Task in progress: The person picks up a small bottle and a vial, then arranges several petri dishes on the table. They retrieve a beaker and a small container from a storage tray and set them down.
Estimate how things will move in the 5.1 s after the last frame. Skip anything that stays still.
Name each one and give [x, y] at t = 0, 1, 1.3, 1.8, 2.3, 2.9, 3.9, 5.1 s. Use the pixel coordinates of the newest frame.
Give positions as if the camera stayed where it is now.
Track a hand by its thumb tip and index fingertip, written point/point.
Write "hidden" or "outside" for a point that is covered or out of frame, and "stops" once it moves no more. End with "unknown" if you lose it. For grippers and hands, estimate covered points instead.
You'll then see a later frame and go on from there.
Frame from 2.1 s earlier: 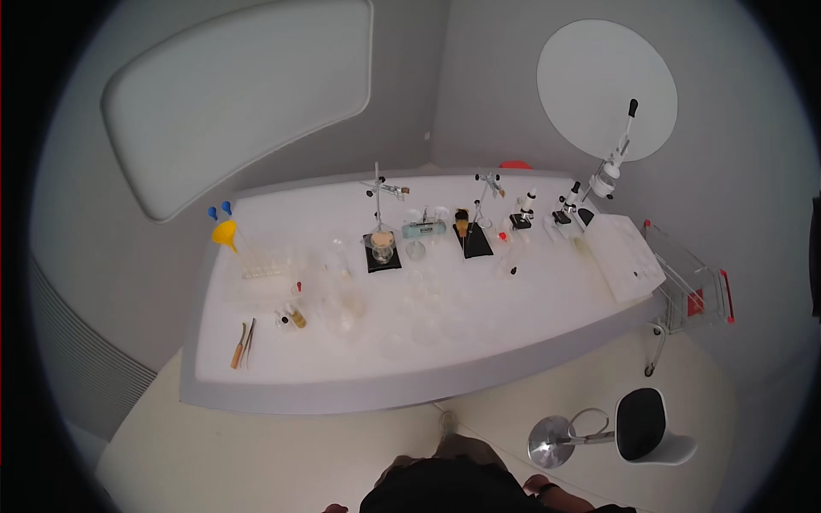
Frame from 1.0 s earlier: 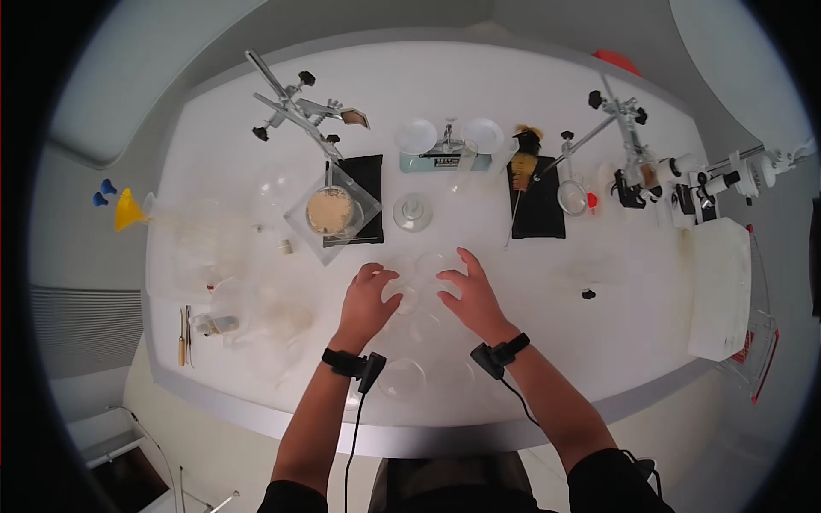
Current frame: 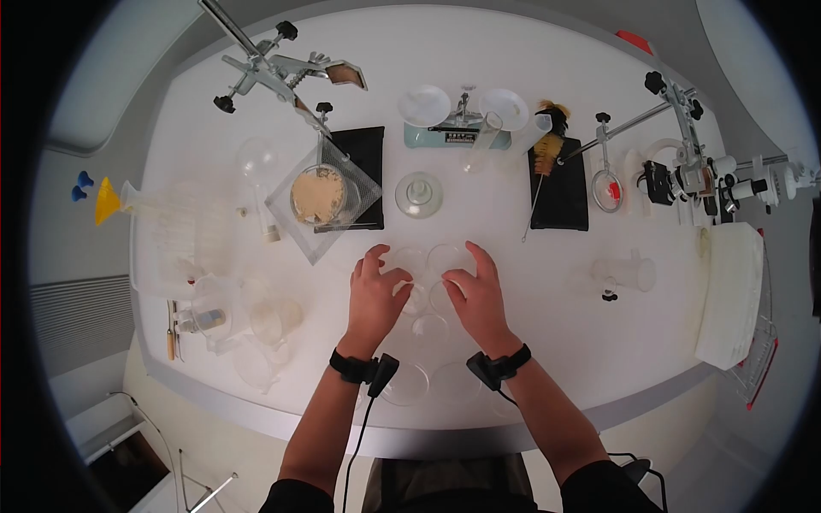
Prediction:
small clear petri dish: [371, 323] [371, 323] [371, 323] [369, 325] [371, 324] [374, 325] [386, 324] [390, 327]
small clear petri dish: [493, 331] [493, 331] [493, 331] [493, 331] [493, 331] [492, 331] [468, 323] [468, 325]
left hand: [406, 291]/[406, 279] [380, 310]/[372, 285] [365, 341]/[360, 327] [372, 343]/[367, 331] [361, 340]/[348, 321] [361, 337]/[354, 322] [373, 336]/[364, 321] [365, 351]/[355, 336]
right hand: [450, 283]/[450, 277] [488, 306]/[492, 288] [501, 340]/[506, 323] [433, 372]/[436, 359] [432, 371]/[435, 356] [504, 340]/[515, 319] [480, 335]/[487, 321] [502, 336]/[512, 319]

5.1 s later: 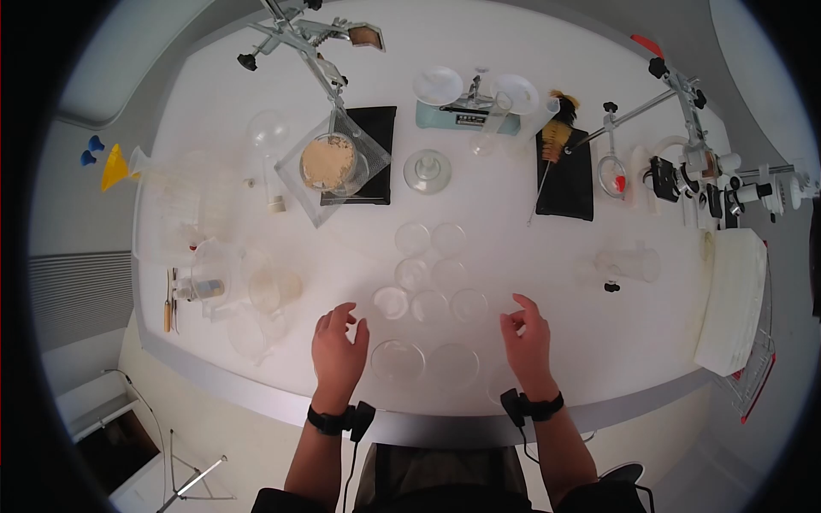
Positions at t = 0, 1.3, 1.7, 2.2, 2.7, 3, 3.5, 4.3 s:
large clear petri dish: [334, 368] [334, 368] [334, 368] [334, 368] [334, 368] [334, 368] [335, 372] [347, 344]
large clear petri dish: [398, 363] [399, 356] [400, 350] [398, 345] stops
large clear petri dish: [453, 366] [455, 355] [454, 353] [452, 346] stops
left hand: [363, 325]/[353, 308] [395, 394]/[394, 388] [395, 389]/[393, 380] [394, 385]/[391, 377] [390, 388]/[386, 377] [377, 399]/[373, 391] [348, 400]/[342, 392] [356, 373]/[355, 363]
right hand: [503, 318]/[513, 301] [441, 406]/[452, 386] [441, 405]/[450, 384] [439, 401]/[447, 380] [443, 403]/[452, 382] [448, 412]/[454, 394] [445, 409]/[454, 386] [492, 412]/[511, 399]

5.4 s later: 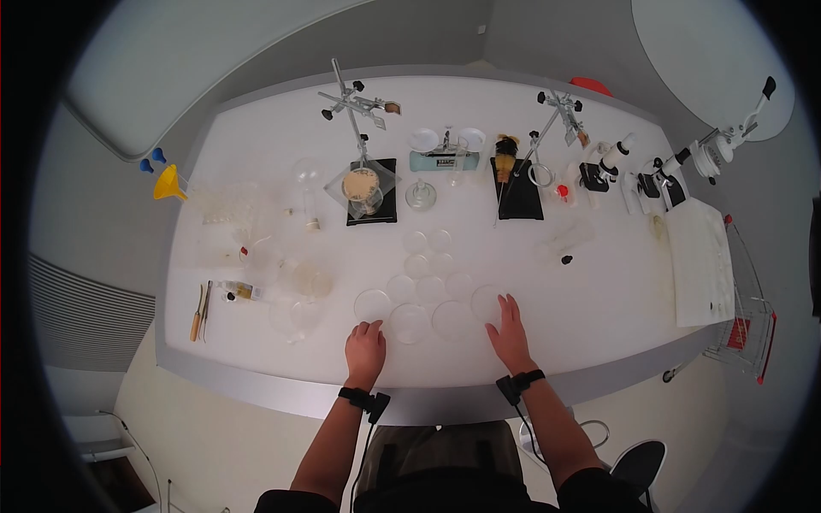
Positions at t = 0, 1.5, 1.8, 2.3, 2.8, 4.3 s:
large clear petri dish: [372, 307] hidden hidden [420, 317] stops
small clear bottle with gray cap: hidden [710, 308] [710, 308] [710, 308] [710, 308] [728, 301]
left hand: [380, 334]/[379, 323] [457, 431]/[445, 407] [479, 428]/[447, 405] [496, 425]/[450, 407] [497, 411]/[456, 402] [556, 388]/[522, 398]
right hand: [489, 326]/[501, 297] [581, 476]/[583, 478] [591, 501]/[592, 494] [589, 482]/[588, 474] [645, 413]/[644, 404] [728, 309]/[729, 299]

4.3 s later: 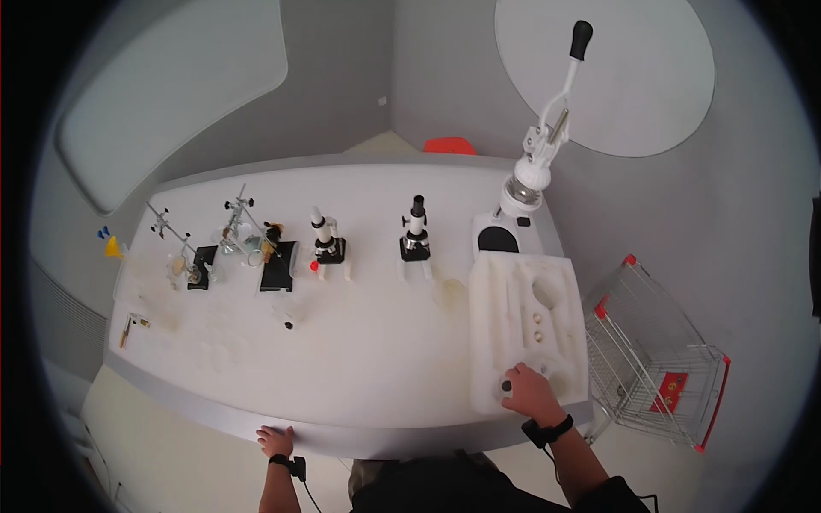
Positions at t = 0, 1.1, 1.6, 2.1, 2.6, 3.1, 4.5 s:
small clear bottle with gray cap: [507, 386] [355, 401] [303, 329] [299, 322] stops
small clear glass beaker: [504, 391] [329, 405] [259, 407] [259, 424] [281, 416] [270, 422] [152, 332]
left hand: [291, 431]/[260, 428] [308, 408]/[302, 390] [234, 402]/[247, 404] [239, 419]/[240, 412] [253, 417]/[257, 406] [255, 414]/[260, 414] [154, 334]/[146, 325]
right hand: [510, 397]/[513, 384] [359, 393]/[354, 391] [301, 334]/[301, 324] [301, 336]/[302, 314] [351, 417]/[350, 400] [372, 434]/[373, 419] [286, 440]/[291, 430]

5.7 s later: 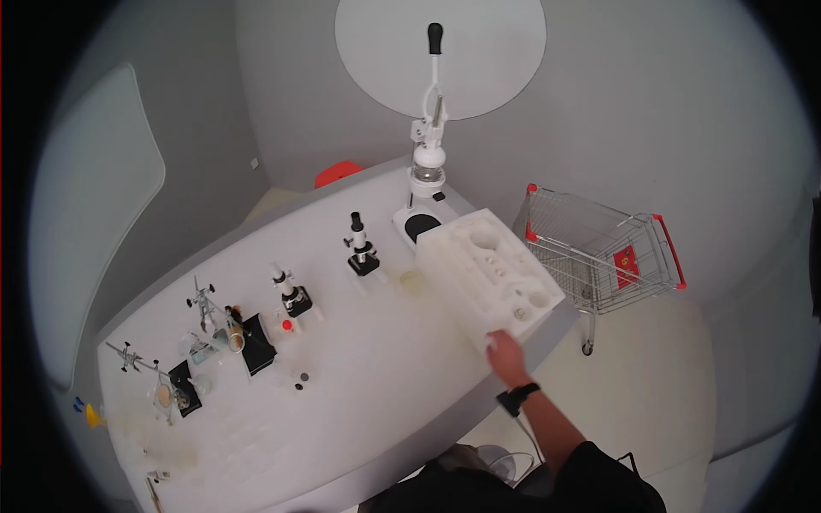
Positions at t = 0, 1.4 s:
left hand: [298, 512]/outside [384, 452]/[367, 441]
right hand: [491, 347]/[489, 335] [501, 309]/[500, 292]

